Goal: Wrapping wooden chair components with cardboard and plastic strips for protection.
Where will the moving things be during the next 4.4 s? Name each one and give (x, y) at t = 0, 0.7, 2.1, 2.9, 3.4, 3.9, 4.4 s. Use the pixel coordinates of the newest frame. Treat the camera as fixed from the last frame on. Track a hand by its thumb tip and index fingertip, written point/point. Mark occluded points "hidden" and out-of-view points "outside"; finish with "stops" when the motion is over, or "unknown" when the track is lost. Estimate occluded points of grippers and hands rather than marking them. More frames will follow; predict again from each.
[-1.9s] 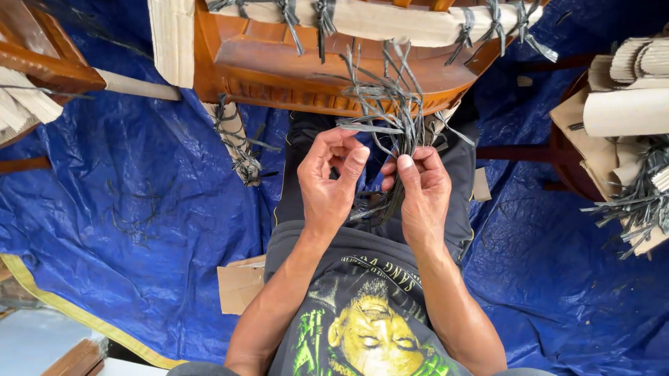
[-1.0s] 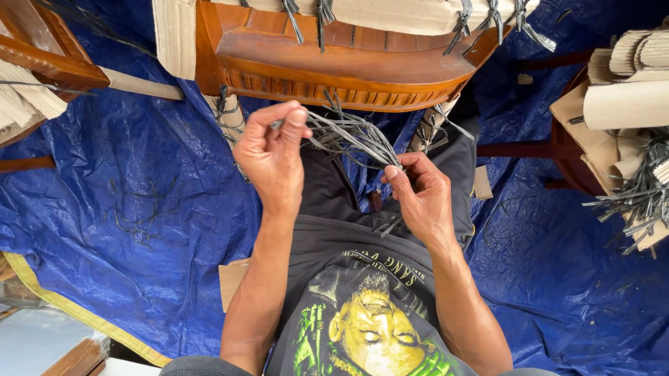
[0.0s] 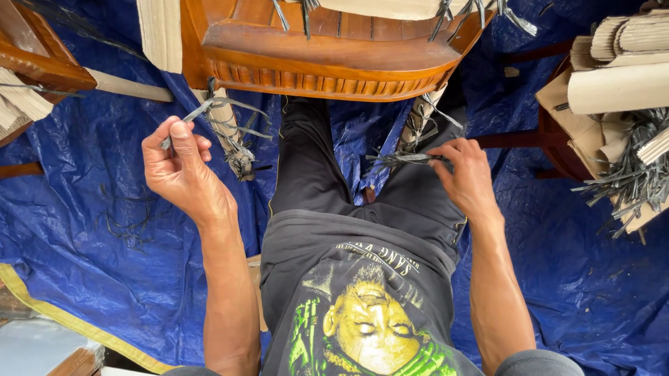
bundle of gray plastic strips: (410, 160) (367, 168) (378, 137) (378, 137) (335, 176) (393, 154) (542, 98)
single gray plastic strip: (209, 104) (290, 136) hidden hidden hidden hidden (288, 138)
left hand: (178, 123)/(180, 123) (274, 137)/(269, 133) (242, 153)/(238, 151) (238, 143)/(233, 156) unknown
right hand: (433, 164)/(432, 154) (394, 169)/(398, 161) (284, 164)/(290, 164) (462, 158)/(452, 157) (396, 179)/(396, 176) (396, 195)/(396, 192) (538, 132)/(560, 128)

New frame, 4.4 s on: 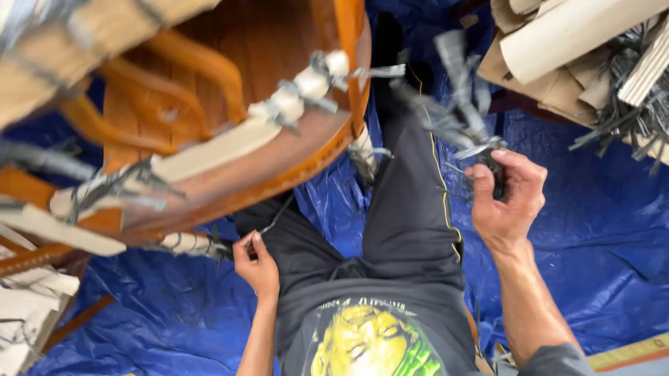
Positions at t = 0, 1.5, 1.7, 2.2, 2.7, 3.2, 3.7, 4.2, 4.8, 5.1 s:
bundle of gray plastic strips: (470, 134) (394, 177) (388, 150) (345, 21) (334, 16) (361, 30) stops
single gray plastic strip: (274, 221) (266, 268) (271, 272) (276, 266) (275, 260) (269, 271) (252, 243) (264, 258) (219, 232) (121, 219)
left hand: (256, 236)/(254, 236) (252, 281)/(252, 279) (256, 282)/(256, 281) (262, 273)/(261, 271) (261, 267)/(260, 266) (261, 276)/(260, 272) (146, 290)/(134, 283) (99, 237)/(95, 217) (66, 228)/(85, 193) (74, 221)/(96, 192)
right hand: (481, 168)/(501, 159) (428, 224)/(420, 205) (422, 215)/(430, 199) (344, 41)/(321, 31) (355, 63)/(331, 43) (262, 259)/(249, 255) (258, 259)/(260, 261) (276, 252)/(280, 258) (236, 231)/(236, 236) (143, 223)/(137, 211)

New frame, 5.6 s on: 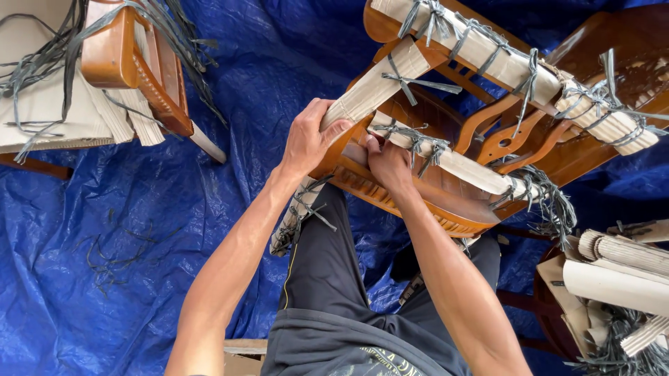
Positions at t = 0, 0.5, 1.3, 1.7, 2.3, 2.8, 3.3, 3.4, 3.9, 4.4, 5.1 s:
single gray plastic strip: hidden hidden hidden (326, 104) (314, 100) (309, 109) (333, 106) (332, 107) (326, 125) (340, 133) (349, 135)
left hand: (352, 123)/(341, 104) (338, 102)/(342, 120) (325, 95)/(331, 105) (335, 105)/(344, 111) (308, 92)/(315, 95) (287, 96)/(300, 100) (325, 89)/(331, 98) (317, 87)/(326, 94) (298, 131)/(303, 132) (345, 150)/(336, 138) (360, 147)/(343, 116)
right hand: (369, 138)/(377, 139) (358, 133)/(356, 142) (351, 129)/(351, 119) (352, 131)/(348, 133) (359, 150)/(355, 148) (364, 163)/(354, 154) (359, 151)/(356, 141) (359, 152)/(355, 142) (357, 149)/(355, 139) (343, 146)/(340, 137) (361, 134)/(353, 137)

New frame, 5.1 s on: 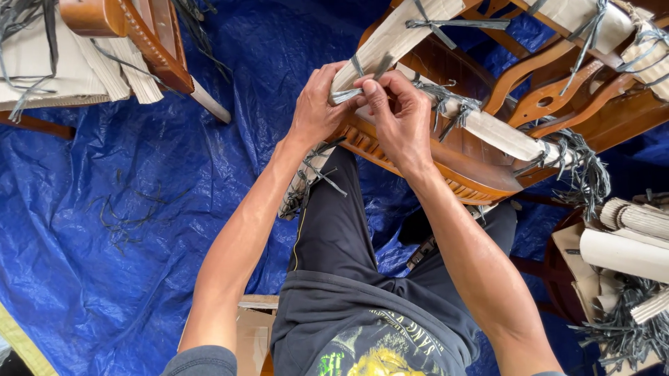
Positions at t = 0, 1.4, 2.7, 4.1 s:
single gray plastic strip: (355, 84) (368, 73) (359, 73) (362, 76)
left hand: (367, 100)/(349, 62) (342, 36)/(348, 49) (345, 83)/(340, 81) (358, 77)/(364, 68)
right hand: (369, 81)/(359, 85) (394, 105)/(401, 110) (367, 85)/(366, 78) (368, 79)/(375, 77)

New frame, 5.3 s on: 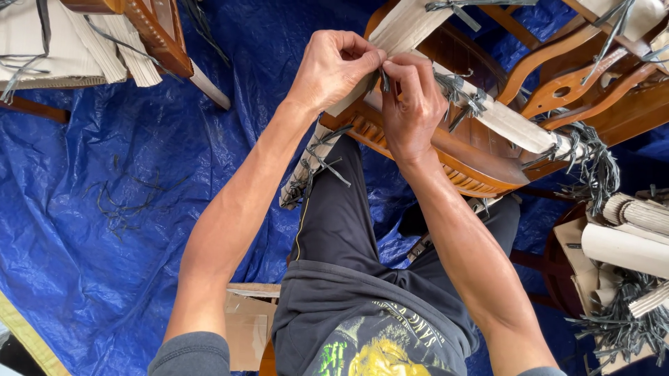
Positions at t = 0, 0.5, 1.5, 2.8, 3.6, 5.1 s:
bundle of gray plastic strips: (596, 160) (596, 160) (621, 155) (545, 230) (502, 224) outside
single gray plastic strip: hidden hidden hidden hidden (526, 196) (493, 204)
left hand: (384, 51)/(378, 55) (368, 37)/(368, 42) (381, 203)/(380, 200) (563, 216)/(544, 219) (536, 214)/(535, 203) (491, 209)/(488, 203)
right hand: (387, 74)/(392, 66) (393, 89)/(397, 84) (615, 156)/(636, 153) (536, 268)/(540, 257) (515, 259)/(513, 244) (659, 270)/(646, 259)

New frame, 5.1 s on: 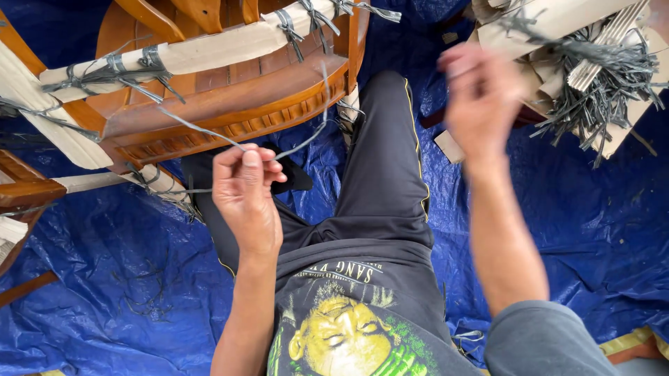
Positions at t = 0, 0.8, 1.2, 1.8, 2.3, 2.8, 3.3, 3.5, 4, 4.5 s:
bundle of gray plastic strips: (580, 48) (498, 50) stops
single gray plastic strip: (251, 149) (227, 161) (236, 136) (139, 97) (150, 75) (108, 103) (55, 137) (61, 144) (64, 155) (61, 156)
left hand: (250, 156)/(249, 151) (245, 177)/(246, 170) (75, 141)/(58, 130) (121, 126)/(71, 105) (109, 128)/(77, 101) (80, 102)/(102, 90) (57, 140)/(57, 135) (69, 151)/(66, 154) (94, 160)/(77, 152) (61, 159)/(47, 160)
right hand: (488, 56)/(469, 56) (271, 189)/(270, 187) (243, 151)/(247, 150) (161, 97)/(162, 92) (142, 86)/(148, 77) (130, 92)/(144, 89) (129, 111)/(132, 107) (128, 131)/(133, 126) (81, 173)/(82, 167) (94, 148)/(76, 144)

